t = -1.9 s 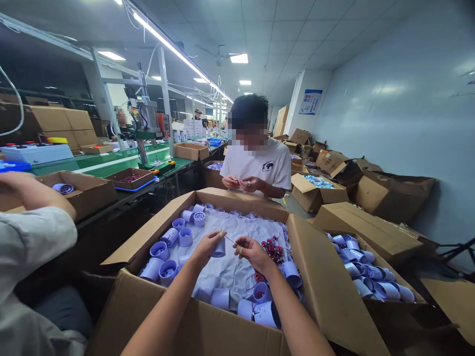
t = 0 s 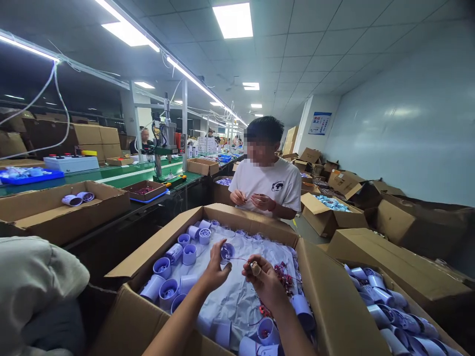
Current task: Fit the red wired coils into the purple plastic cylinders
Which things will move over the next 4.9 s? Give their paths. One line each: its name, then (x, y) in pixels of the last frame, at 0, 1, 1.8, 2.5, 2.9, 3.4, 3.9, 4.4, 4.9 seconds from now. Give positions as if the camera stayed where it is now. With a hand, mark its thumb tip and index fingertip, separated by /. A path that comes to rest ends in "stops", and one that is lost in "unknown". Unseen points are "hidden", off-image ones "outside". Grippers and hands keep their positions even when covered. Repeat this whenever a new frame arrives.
purple plastic cylinder: (226, 252) (229, 260) (227, 260) (227, 260) (230, 262) (233, 267) (236, 270) stops
red wired coil: (253, 265) (245, 270) (241, 271) (243, 265) (243, 265) (237, 264) stops
left hand: (227, 265)/(228, 242) (234, 265)/(228, 252) (231, 262)/(229, 247) (231, 262)/(230, 247) (231, 265)/(233, 251) (234, 271)/(238, 255) (236, 271)/(239, 258) (239, 270)/(238, 258) (240, 267)/(239, 259)
right hand: (254, 266)/(251, 261) (244, 270)/(244, 266) (241, 270)/(241, 267) (242, 263)/(244, 262) (242, 264)/(242, 262) (236, 266)/(238, 262) (237, 270)/(235, 268) (240, 268)/(242, 265) (239, 266)/(240, 260)

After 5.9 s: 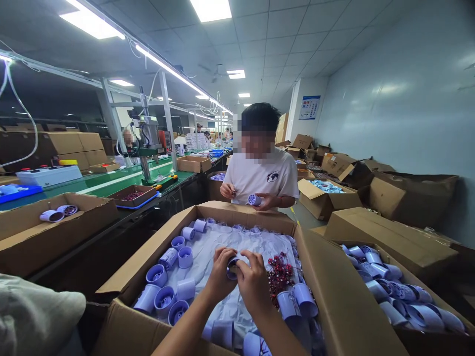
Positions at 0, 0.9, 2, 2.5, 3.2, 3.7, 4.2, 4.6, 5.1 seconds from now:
purple plastic cylinder: (185, 257) (185, 257) hidden hidden (207, 245) (224, 265) (228, 272) (225, 275) (226, 277)
red wired coil: hidden hidden hidden hidden hidden hidden (244, 270) (234, 257) (239, 261)
left hand: (234, 268)/(237, 259) (237, 276)/(242, 270) (241, 275)/(249, 264) unknown
right hand: (240, 266)/(231, 267) (243, 269)/(235, 263) (242, 277)/(236, 252) unknown

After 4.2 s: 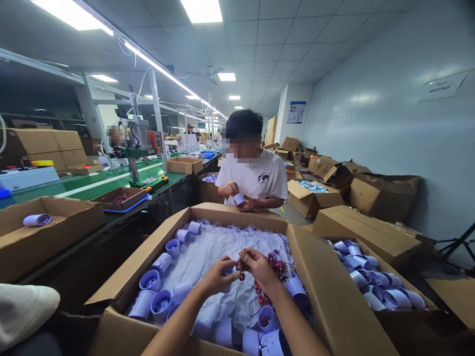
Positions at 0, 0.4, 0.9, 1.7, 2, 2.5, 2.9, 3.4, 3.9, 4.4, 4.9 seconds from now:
purple plastic cylinder: (226, 272) (223, 275) (225, 277) (223, 282) (223, 292) (220, 293) (219, 296) (221, 298) (224, 293) (225, 290) (226, 288)
red wired coil: (241, 269) (231, 258) (236, 261) (235, 269) (235, 275) (235, 279) (236, 282) (238, 286) (238, 280) (237, 275) (238, 275)
left hand: (242, 273)/(243, 272) (235, 259)/(236, 261) (236, 261)/(238, 270) (235, 266)/(235, 276) (239, 286)/(238, 285) (240, 285)/(236, 290) (241, 290)/(236, 296) (242, 291)/(241, 296) (241, 286)/(242, 291) (236, 281)/(240, 286) (237, 279)/(240, 286)
right hand: (240, 253)/(239, 258) (250, 250)/(248, 249) (240, 253)/(237, 256) (245, 256)/(247, 261) (247, 256)/(249, 260) (240, 261)/(243, 266) (238, 259)/(240, 266) (242, 256)/(245, 263) (240, 256)/(239, 263) (236, 265)/(238, 271) (237, 268)/(238, 273)

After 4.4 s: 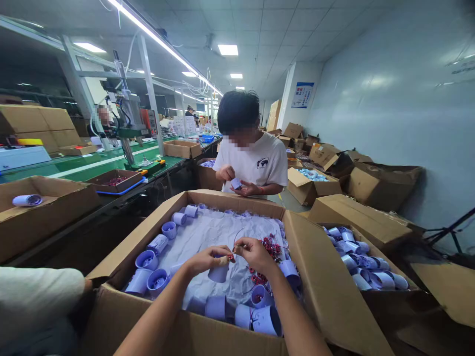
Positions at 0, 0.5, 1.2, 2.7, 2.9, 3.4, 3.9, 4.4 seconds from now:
purple plastic cylinder: (218, 271) (218, 270) (219, 269) (217, 247) (212, 239) (214, 240) stops
red wired coil: (232, 257) (232, 257) (232, 257) (238, 237) (244, 237) (235, 243) stops
left hand: (230, 263)/(234, 267) (231, 261)/(234, 267) (231, 260)/(233, 267) (226, 256)/(219, 226) (223, 250)/(217, 225) (228, 252)/(219, 229) (228, 250)/(219, 233) (228, 248)/(220, 235)
right hand: (231, 248)/(232, 253) (231, 250)/(232, 255) (233, 249)/(236, 255) (238, 239)/(238, 233) (246, 238)/(244, 233) (236, 245)/(233, 239) (231, 245)/(229, 241) (231, 242)/(229, 239)

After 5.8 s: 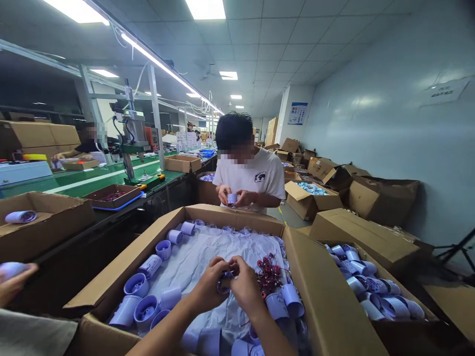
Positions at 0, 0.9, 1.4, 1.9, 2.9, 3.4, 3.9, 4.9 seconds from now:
purple plastic cylinder: (225, 283) (221, 273) (327, 238) hidden hidden hidden hidden hidden
purple plastic cylinder: (170, 298) hidden hidden hidden (211, 273) (211, 288) (211, 289) (207, 268)
left hand: (226, 287)/(233, 275) (223, 275)/(225, 262) unknown
right hand: (230, 281)/(226, 266) (213, 276)/(217, 255) (324, 225)/(312, 229) (226, 269)/(237, 271) (239, 277)/(238, 277) (226, 281)/(222, 286) (229, 284)/(224, 290) (226, 268)/(229, 264)

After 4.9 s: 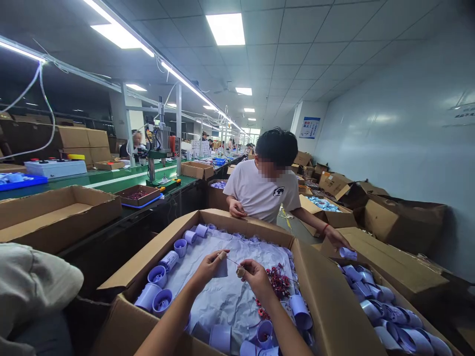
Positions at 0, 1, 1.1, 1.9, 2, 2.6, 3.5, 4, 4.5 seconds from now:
purple plastic cylinder: (220, 267) (223, 260) (223, 261) (224, 261) (224, 263) (230, 271) (232, 272) (234, 271) (235, 275)
red wired coil: (240, 269) (246, 265) (246, 267) (237, 280) (236, 279) (231, 270) hidden hidden hidden
left hand: (226, 252)/(230, 253) (226, 275)/(225, 247) (225, 274)/(225, 247) (219, 270)/(227, 251) (221, 269)/(227, 255) (230, 273)/(235, 261) (230, 271)/(234, 263) (233, 272)/(235, 266) (233, 276)/(241, 269)
right hand: (238, 269)/(240, 267) (247, 265)/(245, 264) (245, 267)/(244, 266) (235, 284)/(231, 282) (233, 281)/(230, 278) (236, 272)/(230, 268) (234, 274)/(232, 275) (235, 272)/(236, 261) (234, 277)/(230, 261)

